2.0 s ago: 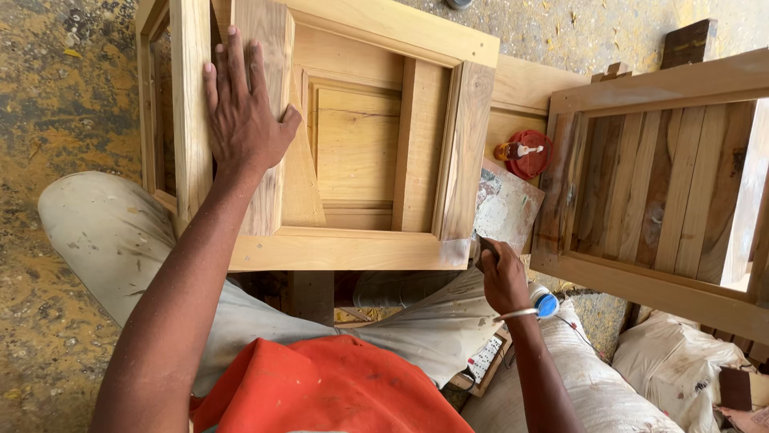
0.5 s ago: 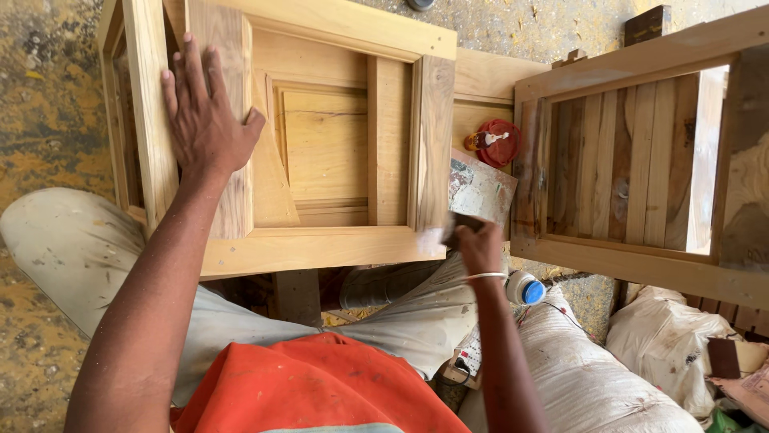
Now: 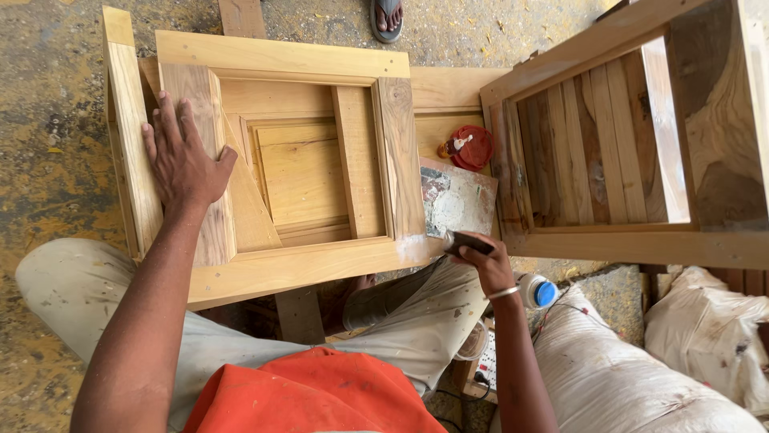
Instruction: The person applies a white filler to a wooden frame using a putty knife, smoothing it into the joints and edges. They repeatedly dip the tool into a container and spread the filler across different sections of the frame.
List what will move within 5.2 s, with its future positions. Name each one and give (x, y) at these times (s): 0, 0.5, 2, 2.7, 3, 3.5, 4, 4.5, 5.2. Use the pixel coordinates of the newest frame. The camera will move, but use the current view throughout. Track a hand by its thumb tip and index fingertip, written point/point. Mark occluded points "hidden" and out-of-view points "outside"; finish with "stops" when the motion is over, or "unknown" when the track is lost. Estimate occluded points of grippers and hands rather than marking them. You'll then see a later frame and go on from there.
dark putty knife: (467, 243) (458, 255) (401, 59) (397, 41) (388, 67) (396, 66) (412, 61) (364, 53) (417, 82)
square wooden frame with filler patches: (294, 162) (292, 155) (283, 152) (286, 149) (288, 147) (292, 150) (301, 157) (293, 160) (299, 170)
left hand: (228, 150)/(179, 100) (220, 139)/(168, 86) (214, 143)/(161, 92) (217, 146)/(164, 95) (216, 147)/(162, 96) (215, 148)/(160, 94) (220, 148)/(165, 93) (220, 144)/(166, 91) (220, 152)/(166, 100)
right hand: (462, 249)/(457, 235) (452, 257)/(445, 251) (402, 47)/(403, 52) (405, 36)/(389, 41) (399, 65)/(384, 67) (409, 58)/(391, 67) (420, 61)/(402, 62) (380, 48)/(361, 56) (439, 66)/(414, 83)

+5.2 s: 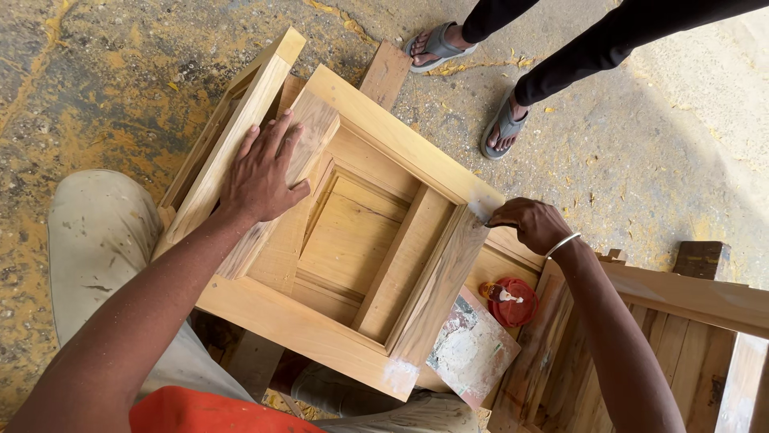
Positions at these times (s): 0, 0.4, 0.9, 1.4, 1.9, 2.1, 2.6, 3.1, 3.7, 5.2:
dark putty knife: (499, 223) (546, 229) (407, 309) (473, 232) (460, 217) (474, 212) (464, 206) (464, 192) (464, 218) (482, 328)
square wooden frame with filler patches: (357, 238) (354, 239) (353, 245) (344, 237) (344, 233) (340, 233) (341, 236) (340, 232) (339, 232) (366, 228)
left hand: (304, 186)/(292, 125) (305, 185)/(291, 123) (311, 190)/(289, 128) (293, 188)/(272, 148) (293, 188)/(271, 150) (290, 188)/(269, 152) (289, 186)/(269, 150) (287, 184)/(266, 148) (289, 184)/(268, 148) (314, 170)/(294, 128)
right hand: (526, 223)/(495, 222) (545, 234)/(541, 219) (413, 312)/(413, 301) (477, 237)/(470, 227) (469, 222)/(453, 220) (478, 212)/(466, 210) (477, 215)/(462, 202) (469, 197)/(459, 192) (471, 214)/(458, 213) (491, 326)/(492, 316)

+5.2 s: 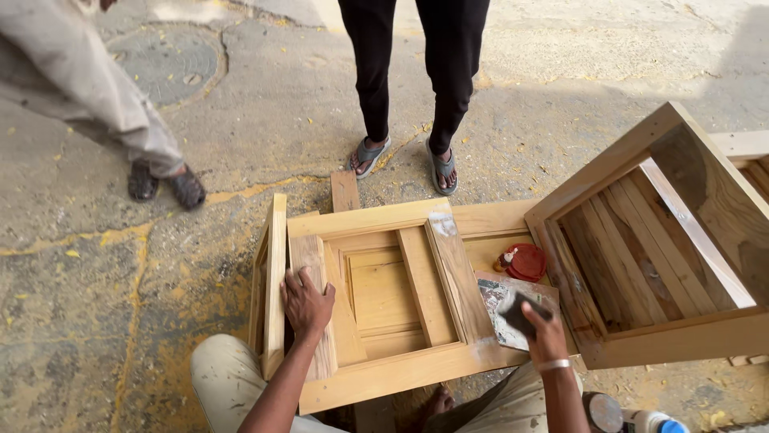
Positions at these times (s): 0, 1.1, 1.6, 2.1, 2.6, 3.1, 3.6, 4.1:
dark putty knife: (524, 314) (495, 376) (469, 388) (462, 392) (440, 396) (372, 313) (312, 295) (331, 257)
square wooden frame with filler patches: (387, 298) (414, 308) (427, 325) (433, 327) (433, 327) (421, 332) (420, 321) (421, 319)
left hand: (329, 284)/(301, 266) (357, 308)/(311, 284) (366, 324)/(341, 284) (348, 292)/(322, 258) (347, 297)/(319, 267) (357, 350)/(305, 331) (358, 340)/(302, 332) (359, 340)/(302, 333)
right hand: (527, 307)/(525, 301) (507, 371)/(496, 375) (472, 387)/(466, 371) (465, 386)/(461, 383) (446, 384)/(437, 384) (368, 317)/(365, 306) (325, 302)/(317, 301) (333, 256)/(338, 250)

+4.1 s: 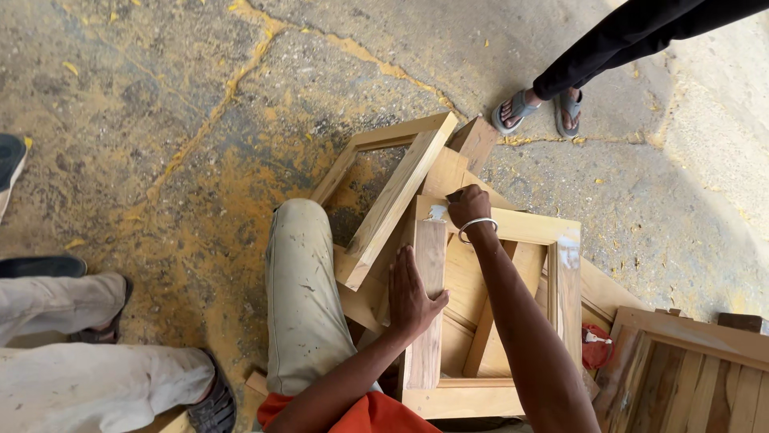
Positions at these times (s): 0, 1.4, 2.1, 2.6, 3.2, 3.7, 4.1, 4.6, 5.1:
dark putty knife: (454, 197) (434, 215) (450, 222) (454, 214) (416, 218) (539, 276) (530, 374) (524, 398) (439, 323)
square wooden frame with filler patches: (495, 313) (491, 314) (498, 309) (492, 310) (491, 314) (493, 310) (498, 307) (511, 295) (516, 291)
left hand: (446, 292)/(406, 247) (448, 296)/(409, 250) (450, 295)/(409, 249) (448, 297)/(407, 250) (448, 296)/(408, 252) (451, 291)/(410, 245) (459, 272)/(431, 218) (474, 251)/(455, 195) (475, 250)/(457, 194)
right hand: (457, 199)/(463, 196) (446, 222)/(431, 216) (460, 228)/(451, 224) (459, 205)/(460, 207) (427, 206)/(432, 208) (542, 270)/(540, 266) (541, 372)/(533, 354) (530, 397)/(520, 379) (445, 344)/(443, 322)

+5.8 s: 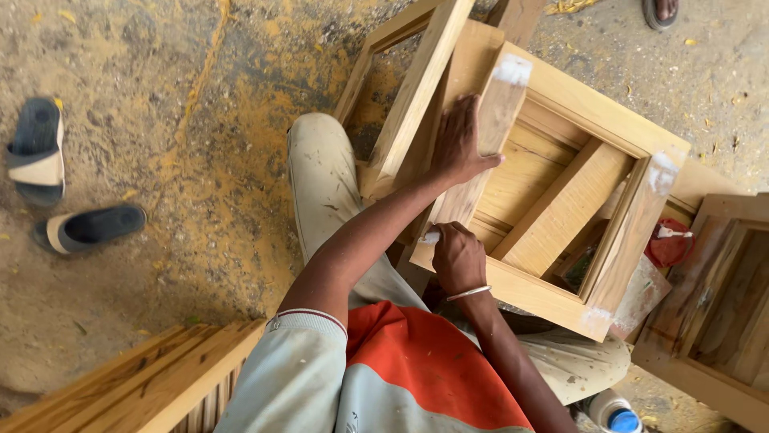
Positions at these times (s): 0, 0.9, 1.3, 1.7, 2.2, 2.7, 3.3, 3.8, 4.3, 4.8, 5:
dark putty knife: (433, 236) (436, 235) (436, 241) (437, 247) (438, 259) (430, 243) (473, 227) (467, 240) (478, 234) (545, 292) (554, 312)
square wooden frame with filler patches: (550, 195) (545, 189) (541, 188) (543, 190) (538, 198) (536, 200) (541, 190) (536, 191) (539, 188) (549, 194) (566, 206)
left hand: (502, 156)/(473, 92) (500, 157)/(467, 93) (497, 155)/(469, 91) (497, 153)/(468, 89) (494, 157)/(466, 92) (490, 156)/(464, 91) (490, 153)/(462, 88) (488, 154)/(462, 89) (485, 153)/(459, 88) (495, 147)/(472, 80) (507, 156)/(510, 97)
right hand: (446, 236)/(438, 225) (447, 251)/(433, 233) (445, 256)/(437, 243) (445, 265)/(435, 247) (443, 271)/(432, 256) (439, 234)/(418, 231) (483, 241)/(468, 226) (479, 247)/(466, 232) (493, 239)/(470, 237) (538, 297)/(526, 288) (564, 319)/(550, 302)

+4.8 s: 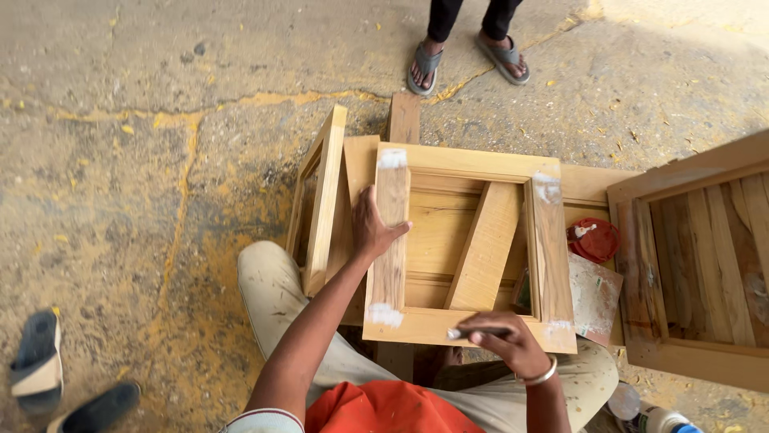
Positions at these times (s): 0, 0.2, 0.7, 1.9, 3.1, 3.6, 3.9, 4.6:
dark putty knife: (477, 332) (511, 348) (574, 343) (530, 372) (414, 178) (414, 190) (412, 205) (404, 214)
square wooden frame with filler patches: (469, 245) (485, 250) (494, 267) (503, 259) (473, 248) (474, 250) (472, 251) (467, 253)
left hand: (410, 226)/(369, 186) (422, 229)/(397, 188) (520, 371)/(502, 318) (428, 186)/(420, 146) (383, 230)/(366, 210) (381, 228)/(364, 211) (374, 227)/(358, 213) (370, 233)/(358, 218)
right hand: (472, 338)/(461, 334) (521, 351)/(505, 340) (587, 349)/(582, 336) (542, 357)/(524, 342) (421, 176)/(411, 180) (426, 184)/(411, 184) (413, 207)/(404, 209) (410, 216)/(404, 218)

